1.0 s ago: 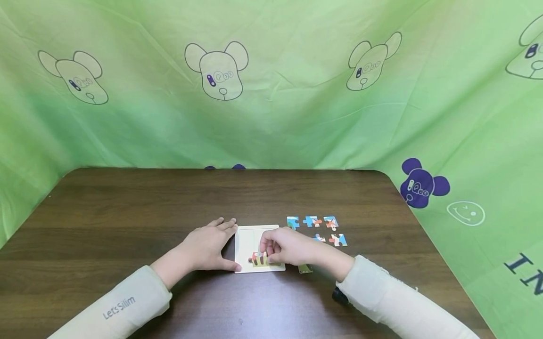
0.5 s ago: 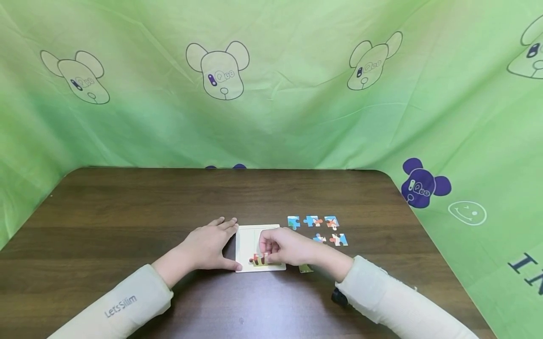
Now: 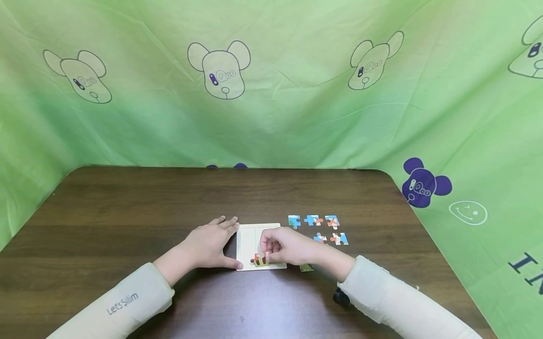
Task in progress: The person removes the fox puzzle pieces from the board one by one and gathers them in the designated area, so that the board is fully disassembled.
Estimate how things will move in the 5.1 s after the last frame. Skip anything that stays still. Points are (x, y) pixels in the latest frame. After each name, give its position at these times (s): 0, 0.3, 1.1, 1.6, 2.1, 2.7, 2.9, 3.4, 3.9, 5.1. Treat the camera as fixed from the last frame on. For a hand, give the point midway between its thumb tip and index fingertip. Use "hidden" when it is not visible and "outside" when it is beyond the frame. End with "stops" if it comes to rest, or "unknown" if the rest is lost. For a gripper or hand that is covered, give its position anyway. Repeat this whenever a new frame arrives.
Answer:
green puzzle piece with fox legs: (260, 259) (263, 260) (277, 256) (289, 254) (302, 254) (315, 254) (320, 256) (325, 260) (327, 261) (328, 266)
right hand: (282, 257) (284, 257) (298, 254) (309, 252) (321, 251) (335, 251) (338, 252) (342, 255) (344, 256) (335, 250)

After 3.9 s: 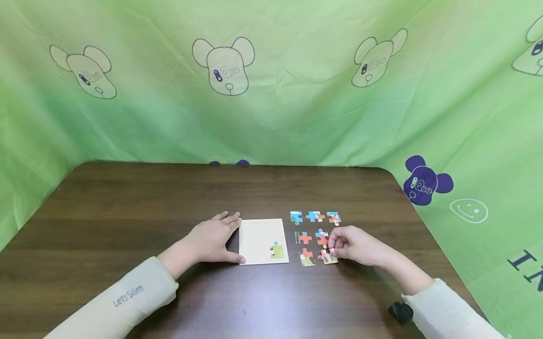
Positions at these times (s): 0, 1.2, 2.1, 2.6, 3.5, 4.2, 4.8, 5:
green corner puzzle piece with blue tab: (277, 251) (277, 251) (279, 252) (279, 252) (279, 252) (281, 250) (294, 247) (301, 246)
right hand: (345, 252) (337, 246) (297, 247) (293, 252) (295, 245) (297, 244) (309, 241) (317, 240)

